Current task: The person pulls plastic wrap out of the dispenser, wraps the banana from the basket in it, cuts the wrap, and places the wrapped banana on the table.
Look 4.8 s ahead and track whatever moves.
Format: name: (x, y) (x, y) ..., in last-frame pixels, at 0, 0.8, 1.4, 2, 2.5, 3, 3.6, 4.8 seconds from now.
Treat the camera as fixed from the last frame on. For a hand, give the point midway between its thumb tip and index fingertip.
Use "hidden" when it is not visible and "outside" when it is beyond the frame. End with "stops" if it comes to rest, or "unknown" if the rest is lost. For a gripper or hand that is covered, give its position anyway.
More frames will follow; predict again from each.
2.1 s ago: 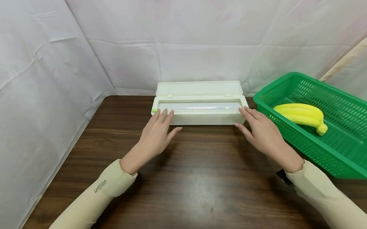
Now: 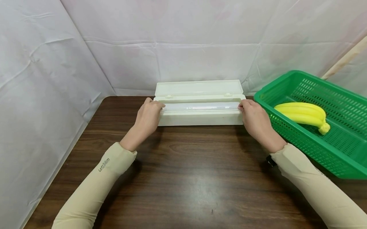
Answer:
right hand: (241, 107) (243, 104) (242, 104) (240, 107) (240, 105) (242, 104) (243, 102) (247, 100)

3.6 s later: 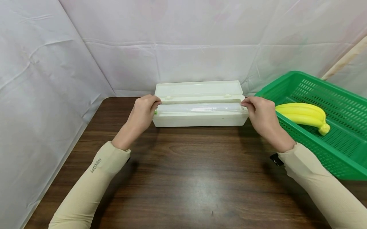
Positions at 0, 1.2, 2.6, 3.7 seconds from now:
left hand: (159, 103) (158, 102) (155, 97) (152, 91)
right hand: (242, 102) (246, 101) (251, 95) (258, 87)

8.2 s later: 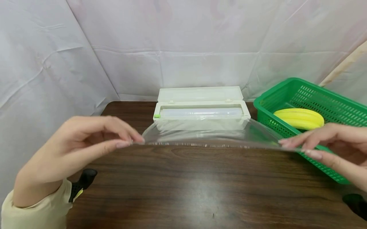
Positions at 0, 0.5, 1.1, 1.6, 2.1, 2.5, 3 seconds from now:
clear plastic wrap: (208, 132) (208, 165) (206, 166) stops
left hand: (121, 144) (149, 205) (164, 211) (171, 201) (168, 153) (157, 120) (153, 109)
right hand: (310, 148) (275, 202) (259, 217) (257, 216) (261, 202) (283, 156) (317, 119)

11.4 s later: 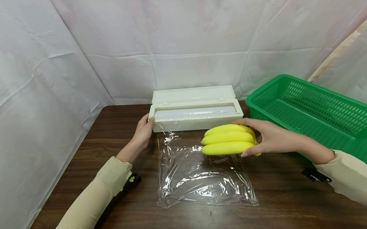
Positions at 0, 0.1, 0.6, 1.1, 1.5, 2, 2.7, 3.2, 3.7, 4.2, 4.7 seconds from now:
clear plastic wrap: (202, 167) (202, 167) (202, 167) (202, 167) (202, 167) (202, 167) (202, 167) (202, 167) (202, 167) (202, 167) (201, 175)
yellow banana bunch: (230, 140) (228, 143) (215, 154) (209, 158) (207, 161) (205, 159) (201, 165) stops
left hand: (151, 115) (151, 115) (151, 115) (151, 115) (151, 115) (151, 115) (151, 115) (146, 114) (157, 126) (182, 185) (167, 199)
right hand: (237, 140) (234, 143) (221, 153) (214, 158) (211, 160) (210, 157) (209, 165) (211, 164) (233, 185) (241, 203) (249, 206)

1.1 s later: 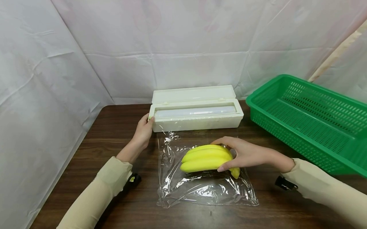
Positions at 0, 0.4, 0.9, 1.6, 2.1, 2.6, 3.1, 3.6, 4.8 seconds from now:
clear plastic wrap: (202, 174) (202, 174) (202, 174) (202, 174) (202, 174) (202, 174) (202, 174) (201, 175) (201, 154)
yellow banana bunch: (209, 158) (207, 161) (205, 159) (202, 165) stops
left hand: (151, 115) (151, 115) (152, 115) (151, 115) (146, 114) (157, 125) (183, 185) (167, 199) (176, 172)
right hand: (214, 158) (211, 160) (211, 157) (209, 165) (212, 164) (233, 186) (242, 203) (249, 206) (235, 182)

